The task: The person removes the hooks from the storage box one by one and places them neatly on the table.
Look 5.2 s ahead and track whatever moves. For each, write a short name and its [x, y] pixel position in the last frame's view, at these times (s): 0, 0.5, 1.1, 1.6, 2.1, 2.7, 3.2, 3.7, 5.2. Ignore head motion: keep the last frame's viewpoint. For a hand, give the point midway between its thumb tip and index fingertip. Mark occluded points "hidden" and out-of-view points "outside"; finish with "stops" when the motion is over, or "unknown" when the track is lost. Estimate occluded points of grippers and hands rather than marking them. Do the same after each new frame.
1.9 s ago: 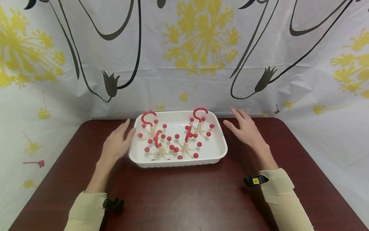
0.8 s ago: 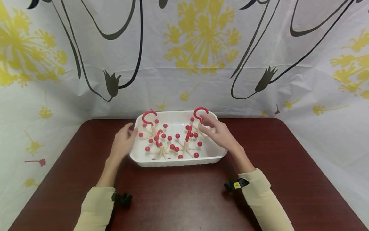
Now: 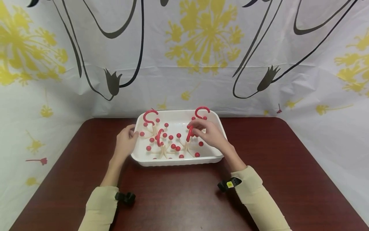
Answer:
red and beige multi-prong hook: [188, 142] [188, 141] [193, 134] [204, 129] [219, 127] [234, 123] [239, 122] [237, 123] [235, 123]
right hand: [193, 130] [193, 128] [202, 118] [213, 115] [229, 112] [247, 107] [252, 107] stops

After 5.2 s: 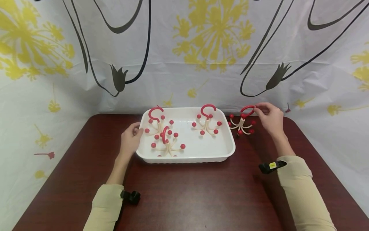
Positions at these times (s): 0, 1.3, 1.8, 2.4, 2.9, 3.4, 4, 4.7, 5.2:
red and beige multi-prong hook: [207, 122] [207, 122] [207, 122] [207, 121] [207, 123] [209, 122] [216, 120] [232, 120] [243, 122]
right hand: [259, 107] [238, 101] [225, 103] [216, 107] [213, 110] [216, 107] [225, 104] [243, 102] [257, 103]

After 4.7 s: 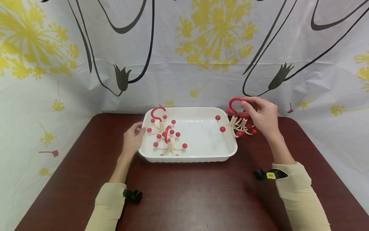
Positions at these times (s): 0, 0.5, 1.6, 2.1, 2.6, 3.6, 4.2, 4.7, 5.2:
red and beige multi-prong hook: [234, 120] [245, 122] [272, 123] [274, 121] [273, 122] stops
right hand: [245, 102] [259, 104] [288, 106] [291, 104] [288, 106] [292, 106] [283, 100] [263, 99] [240, 102]

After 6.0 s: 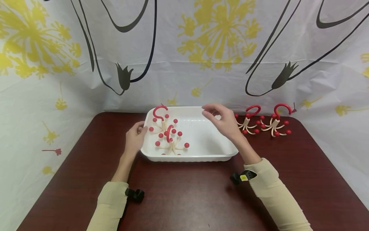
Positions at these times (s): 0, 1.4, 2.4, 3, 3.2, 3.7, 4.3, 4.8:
red and beige multi-prong hook: [172, 142] [172, 142] [172, 142] [175, 136] [178, 132] [191, 126] [211, 122] [225, 122]
right hand: [207, 111] [174, 128] [176, 132] [182, 125] [186, 121] [201, 115] [224, 110] [241, 109]

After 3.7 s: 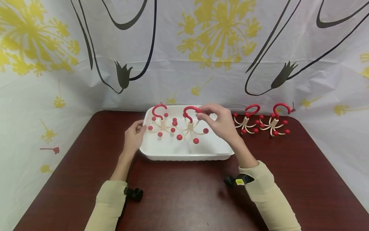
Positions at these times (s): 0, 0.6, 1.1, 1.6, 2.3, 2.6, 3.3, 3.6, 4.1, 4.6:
red and beige multi-prong hook: [191, 125] [210, 121] [224, 122] [242, 122] [265, 126] [273, 126] [287, 133] [288, 137] [285, 143] [285, 143]
right hand: [201, 114] [223, 109] [240, 108] [258, 109] [285, 113] [294, 115] [309, 121] [309, 125] [304, 132] [305, 134]

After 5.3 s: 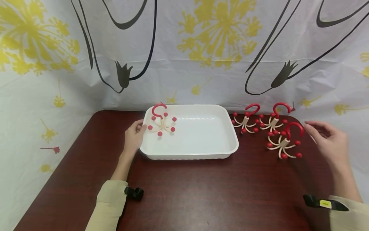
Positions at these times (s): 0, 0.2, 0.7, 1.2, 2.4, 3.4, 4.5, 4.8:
right hand: [308, 125] [306, 123] [294, 115] [270, 112] [215, 109] [179, 111] [164, 110] [164, 111]

